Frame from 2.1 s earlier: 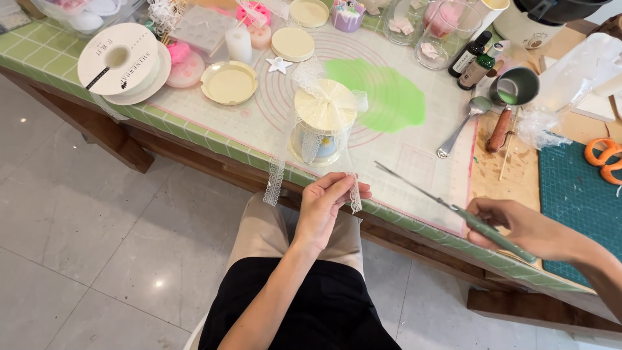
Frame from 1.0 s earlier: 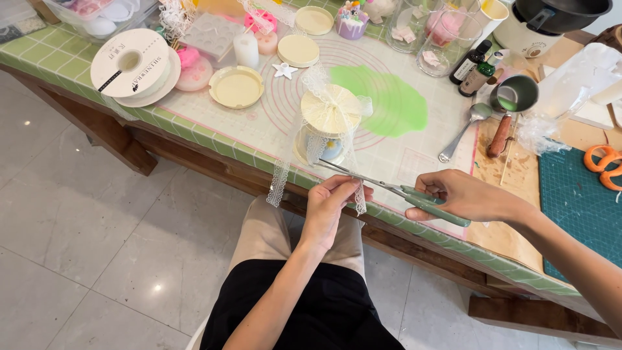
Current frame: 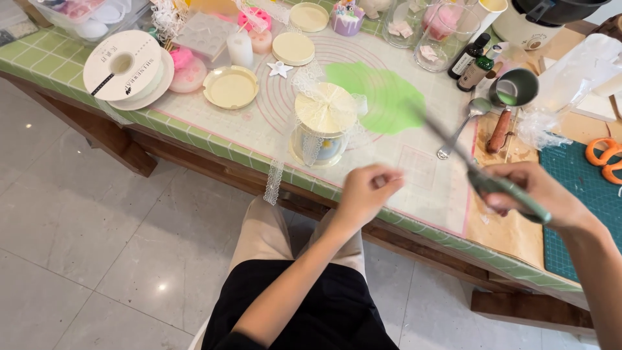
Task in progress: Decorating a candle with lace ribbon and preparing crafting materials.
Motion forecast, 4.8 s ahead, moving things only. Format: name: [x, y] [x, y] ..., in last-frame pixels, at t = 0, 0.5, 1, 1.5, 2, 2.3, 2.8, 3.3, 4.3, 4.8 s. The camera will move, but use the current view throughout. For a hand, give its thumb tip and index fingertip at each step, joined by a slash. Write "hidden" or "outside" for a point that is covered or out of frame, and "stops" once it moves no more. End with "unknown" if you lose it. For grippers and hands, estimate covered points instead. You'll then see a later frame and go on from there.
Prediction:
green-handled scissors: [473, 169] [511, 152] [392, 204] [422, 179] [401, 177] [441, 136] [452, 131] [449, 126] [363, 148] [367, 148]
short lace ribbon piece: [397, 181] [435, 184] stops
left hand: [402, 186]/[403, 175] [339, 182]/[340, 180] [357, 147]/[361, 155] [352, 142]/[359, 126] [353, 139]/[368, 138] [371, 127]/[369, 118] [377, 136]/[380, 128] [386, 128]/[391, 110] [386, 114]/[382, 118] [384, 116]/[382, 119]
right hand: [488, 204]/[481, 201] [491, 193]/[486, 201] [391, 230]/[375, 242] [399, 206]/[389, 206] [369, 201]/[366, 207] [382, 152]/[395, 149] [389, 143]/[401, 139] [394, 141]/[398, 141] [343, 163]/[325, 173] [346, 160]/[333, 175]

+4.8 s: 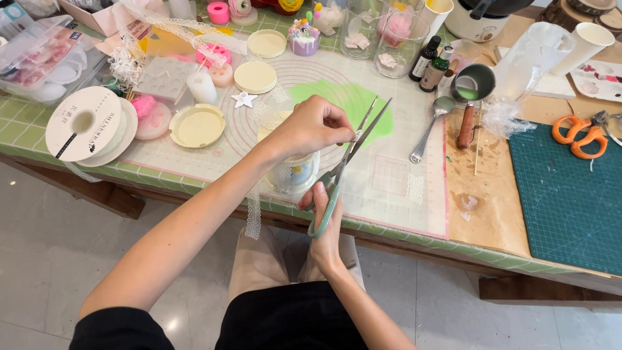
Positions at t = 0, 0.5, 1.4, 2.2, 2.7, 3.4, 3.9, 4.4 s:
green-handled scissors: [339, 168] [334, 178] [443, 190] [288, 163] [290, 161] [263, 157] [282, 147] [319, 229]
long lace ribbon piece: [253, 216] [253, 216] [248, 213] [239, 238] [232, 229] [238, 235] [218, 217] [190, 214]
left hand: [349, 136]/[349, 138] [349, 144]/[345, 146] [255, 187]/[254, 171] [242, 212]/[251, 210] [239, 210]/[243, 213] [233, 209]/[245, 207] [244, 204]/[231, 193] [214, 189]/[211, 185]
right hand: [320, 183]/[311, 200] [317, 189]/[307, 212] [386, 191]/[399, 189] [262, 202]/[270, 197] [273, 198]/[288, 195] [258, 190]/[269, 187] [258, 186]/[268, 181] [363, 236]/[359, 275]

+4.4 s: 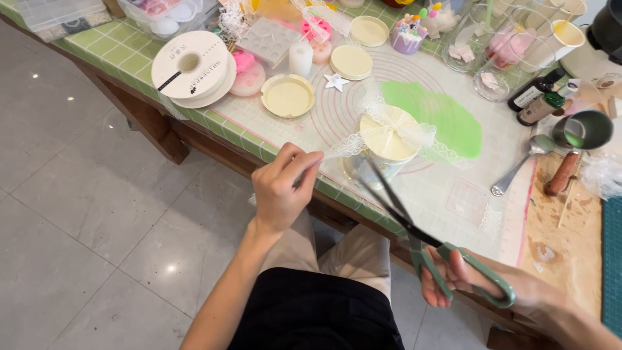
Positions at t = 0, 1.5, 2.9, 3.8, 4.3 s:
green-handled scissors: [413, 231] [446, 225] [538, 222] stops
long lace ribbon piece: [296, 177] [323, 209] hidden [538, 217] [538, 217]
left hand: [317, 160]/[318, 155] [348, 205]/[358, 204] [376, 107]/[381, 99] [375, 137]/[364, 98] [404, 125]/[407, 115]
right hand: [460, 253]/[430, 289] [469, 246]/[486, 248] [427, 170]/[415, 182] [424, 152]/[425, 124] [421, 183]/[427, 153]

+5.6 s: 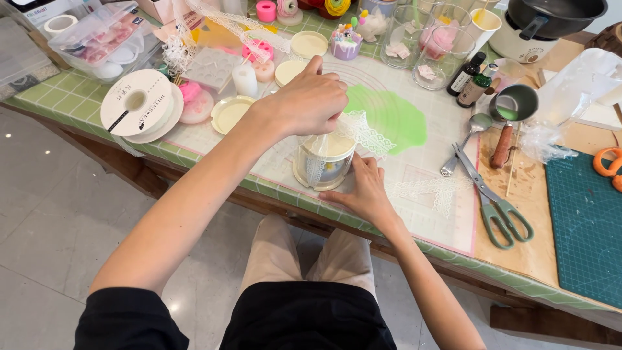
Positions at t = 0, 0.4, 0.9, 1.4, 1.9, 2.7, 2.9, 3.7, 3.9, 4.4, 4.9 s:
clear candle box with lace bow: [326, 153] [324, 140] [335, 78] [324, 38] outside [298, 7] [295, 10] outside outside [296, 12] [291, 6]
round cream lid: [308, 44] [308, 44] [308, 44] [308, 44] [308, 44] [308, 44] [308, 44] outside outside [360, 30] [322, 47]
left hand: [326, 118]/[321, 119] [324, 99]/[320, 101] [338, 17]/[340, 7] outside outside outside outside outside outside outside [272, 43]/[277, 42]
right hand: [320, 200]/[349, 151] [371, 151]/[364, 137] [373, 98]/[327, 82] [365, 56]/[319, 42] [346, 19]/[307, 7] [320, 25]/[311, 28] [317, 23]/[310, 26] [295, 39]/[291, 37] [299, 33]/[295, 30] [378, 56]/[374, 54] [342, 79]/[335, 72]

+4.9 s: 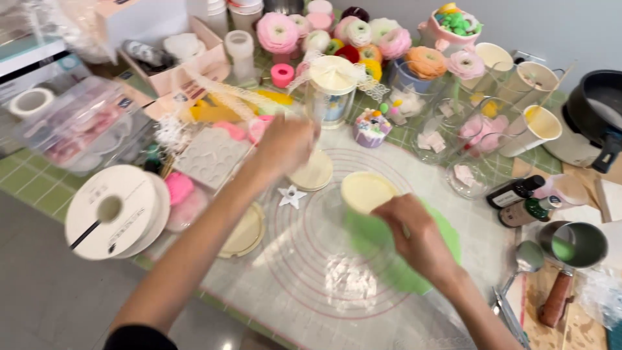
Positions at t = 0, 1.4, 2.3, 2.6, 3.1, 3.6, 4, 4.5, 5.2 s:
round cream lid: [369, 192] [294, 271] stops
white star-shaped cutter: [291, 196] [355, 236] [371, 204] stops
left hand: [305, 145]/[311, 144] [343, 232]/[355, 220] [363, 205]/[364, 200] [365, 199]/[365, 192] [368, 206]/[369, 193] [369, 207]/[371, 197] [370, 203]/[371, 197] [369, 201]/[367, 195] [366, 203]/[366, 201]
right hand: [386, 219]/[380, 212] [450, 274]/[448, 262] [444, 273]/[441, 261] [442, 279]/[439, 260] [370, 235]/[378, 204] [379, 217]/[380, 201] [377, 213]/[376, 199] [377, 211]/[375, 199] [372, 210]/[372, 203]

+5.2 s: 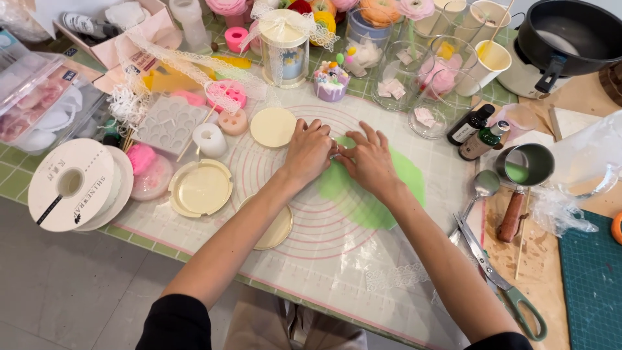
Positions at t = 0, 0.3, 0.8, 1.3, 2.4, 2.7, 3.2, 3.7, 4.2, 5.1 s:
white star-shaped cutter: [335, 152] [338, 150] [338, 150] [338, 152] [330, 122] [318, 116] [315, 125] [294, 161] [291, 183] hidden
thin green wax sheet: [370, 184] [370, 184] [370, 184] [370, 184] [370, 184] [370, 184] [370, 184] [370, 184] [370, 181] [356, 179]
left hand: [332, 153]/[332, 151] [329, 154]/[330, 153] [330, 151]/[330, 156] [336, 153]/[329, 149] [328, 117]/[328, 121] [312, 120]/[320, 118] [310, 130]/[317, 129] [291, 160]/[289, 156] [326, 135]/[331, 132] [342, 146]/[334, 128]
right hand: [339, 159]/[339, 153] [341, 158]/[342, 153] [343, 161]/[340, 154] [349, 172]/[357, 140] [347, 174]/[356, 144] [348, 174]/[357, 142] [348, 175]/[357, 143] [388, 158]/[398, 147] [400, 152]/[396, 145] [382, 152]/[386, 137]

